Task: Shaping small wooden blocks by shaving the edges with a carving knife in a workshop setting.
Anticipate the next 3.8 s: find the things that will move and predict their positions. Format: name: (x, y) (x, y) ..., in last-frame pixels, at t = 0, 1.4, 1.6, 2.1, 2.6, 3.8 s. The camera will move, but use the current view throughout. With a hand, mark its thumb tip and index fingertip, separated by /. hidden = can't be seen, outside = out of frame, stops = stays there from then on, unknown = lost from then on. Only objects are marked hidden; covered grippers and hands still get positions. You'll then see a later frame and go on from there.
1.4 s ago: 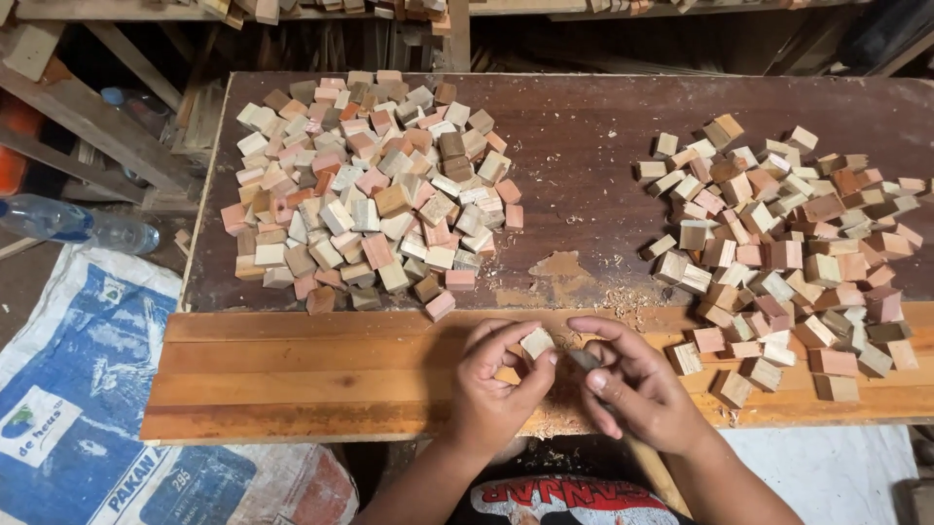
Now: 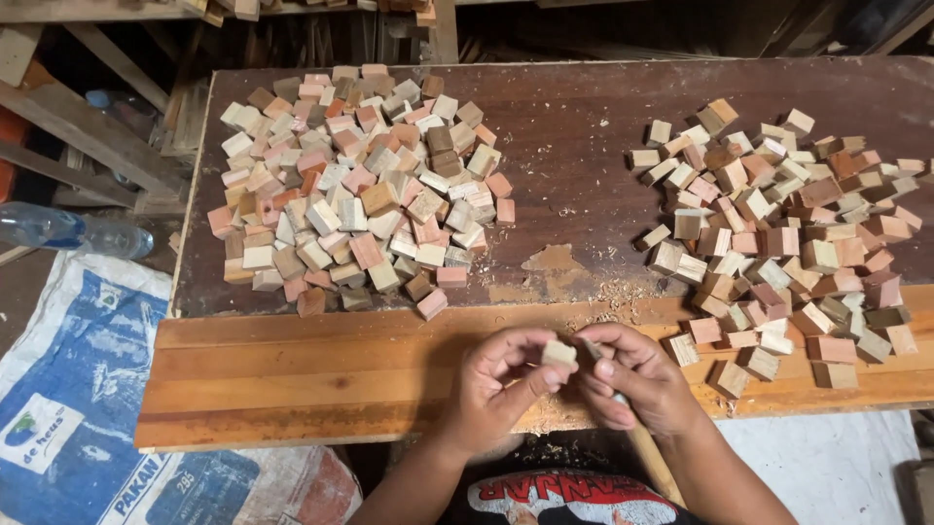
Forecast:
carving knife with long wooden handle: (636, 429) (629, 432) (632, 432) (624, 437) (622, 437) (629, 373)
pale cream wooden block: (559, 356) (564, 343) (560, 343) (551, 347) (552, 357) (402, 295)
left hand: (556, 379)/(553, 338) (562, 366)/(559, 335) (560, 367)/(560, 335) (552, 369)/(557, 336) (549, 381)/(546, 348) (482, 302)/(479, 285)
right hand: (600, 368)/(579, 339) (585, 375)/(564, 325) (589, 374)/(564, 326) (583, 381)/(559, 343) (584, 384)/(558, 353) (561, 281)/(535, 232)

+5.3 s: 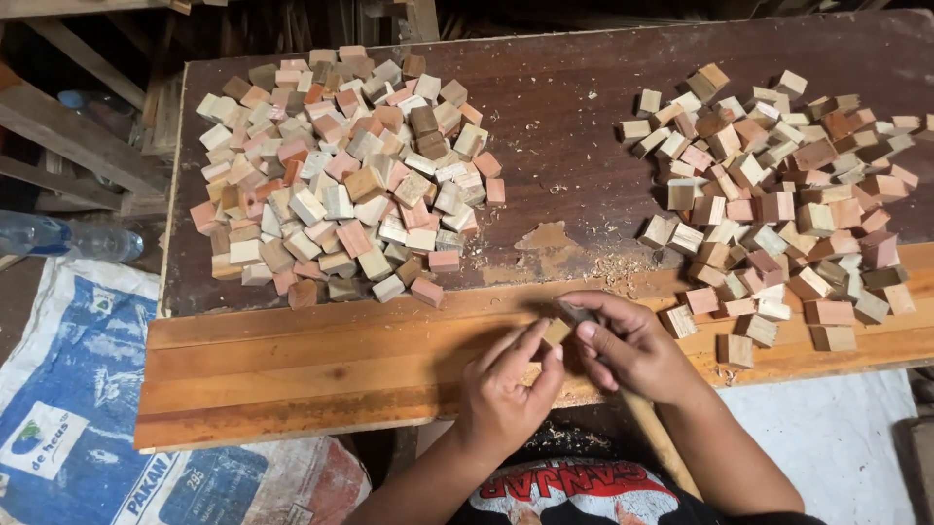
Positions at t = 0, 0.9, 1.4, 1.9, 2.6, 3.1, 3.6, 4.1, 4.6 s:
carving knife with long wooden handle: (635, 401) (625, 424) (621, 426) (616, 423) (614, 415) (610, 423) (614, 418) (602, 427) (610, 408)
tan brown wooden block: (555, 332) (545, 337) (545, 342) (527, 335) (536, 345) (531, 337) (529, 339) (519, 328) (529, 342)
left hand: (551, 352)/(544, 321) (539, 360)/(540, 324) (538, 358)/(541, 329) (536, 355)/(523, 313) (538, 372)/(535, 335) (517, 356)/(526, 324) (525, 354)/(523, 309) (521, 344)/(497, 321) (529, 359)/(498, 354)
right hand: (581, 332)/(558, 297) (578, 366)/(556, 329) (574, 365)/(547, 340) (575, 367)/(547, 338) (573, 353)/(548, 327) (564, 363)/(535, 333) (574, 357)/(551, 315) (546, 369)/(529, 313) (562, 342)/(536, 312)

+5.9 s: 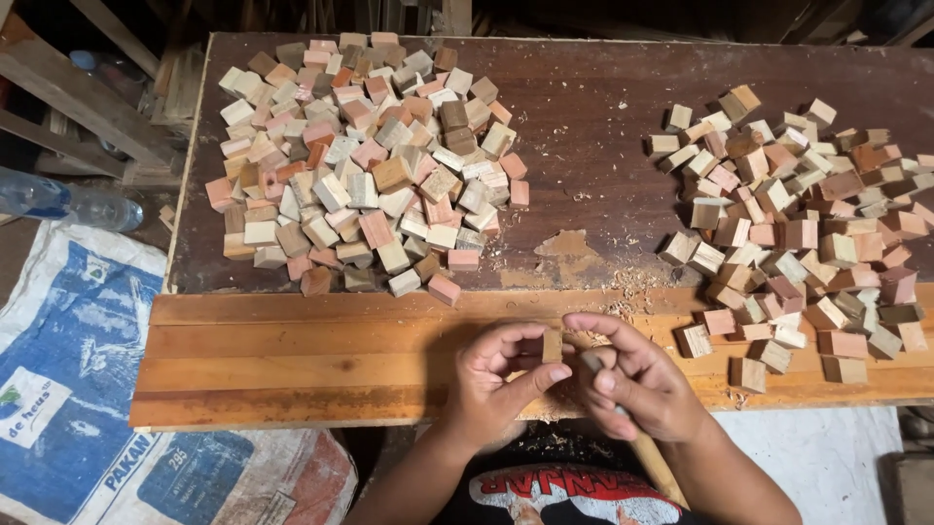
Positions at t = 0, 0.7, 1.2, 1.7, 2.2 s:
left hand: (559, 376)/(546, 333) (544, 364)/(546, 326) stops
right hand: (597, 373)/(568, 318) (617, 355)/(593, 310) (589, 371)/(564, 328) (584, 374)/(558, 329) (590, 370)/(565, 336)

